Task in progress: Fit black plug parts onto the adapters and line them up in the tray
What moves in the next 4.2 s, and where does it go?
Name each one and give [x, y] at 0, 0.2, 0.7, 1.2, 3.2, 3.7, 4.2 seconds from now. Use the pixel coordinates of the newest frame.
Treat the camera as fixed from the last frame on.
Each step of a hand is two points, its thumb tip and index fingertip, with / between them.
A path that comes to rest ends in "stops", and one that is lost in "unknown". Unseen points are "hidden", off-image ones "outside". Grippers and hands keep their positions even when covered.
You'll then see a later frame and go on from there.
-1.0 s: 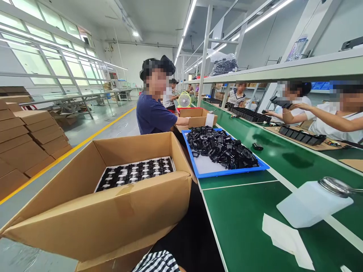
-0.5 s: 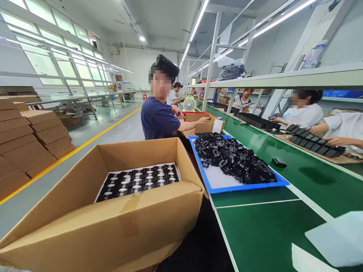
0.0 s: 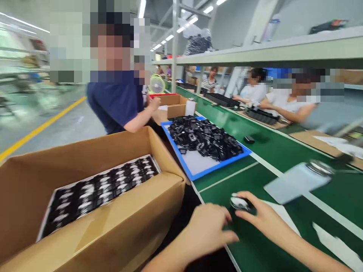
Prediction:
black adapter with white insert: [240, 203] [238, 207] [238, 207] [236, 206] hidden hidden [237, 192]
right hand: [240, 213]/[236, 200] [239, 215]/[232, 195] [252, 161]/[248, 160] [227, 153]/[223, 155] [238, 196]/[235, 188] unknown

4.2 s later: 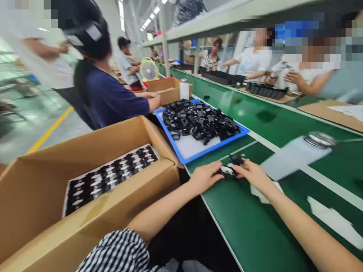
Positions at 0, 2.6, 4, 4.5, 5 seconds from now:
black two-pin plug part: hidden [247, 154] hidden [230, 169] [240, 172]
left hand: [223, 178]/[224, 167] [223, 161]/[231, 153] unknown

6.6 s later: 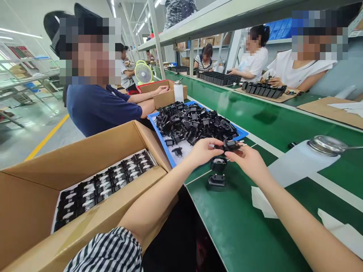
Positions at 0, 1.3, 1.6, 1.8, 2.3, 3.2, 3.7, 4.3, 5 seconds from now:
black two-pin plug part: [221, 147] [194, 142] [207, 149] [209, 154] [209, 154] [219, 158] [218, 160] [220, 160] [222, 161]
left hand: [221, 151]/[223, 146] [196, 147]/[191, 144] [210, 156]/[204, 152] [213, 159]/[207, 158] [213, 159]/[207, 157] [221, 166]/[220, 155] [218, 167]/[219, 157] [218, 167]/[221, 159] [218, 167]/[218, 158]
right hand: [226, 153]/[224, 146] [215, 141]/[221, 131] [218, 158]/[220, 156] [213, 161]/[217, 158] [224, 160]/[219, 154] unknown

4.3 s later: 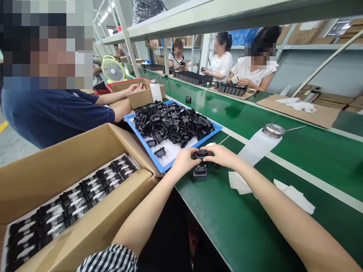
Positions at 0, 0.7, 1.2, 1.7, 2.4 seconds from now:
left hand: [200, 160]/[202, 152] [200, 160]/[199, 152] [200, 159]/[201, 154] [199, 160]/[199, 151] [201, 180]/[193, 151]

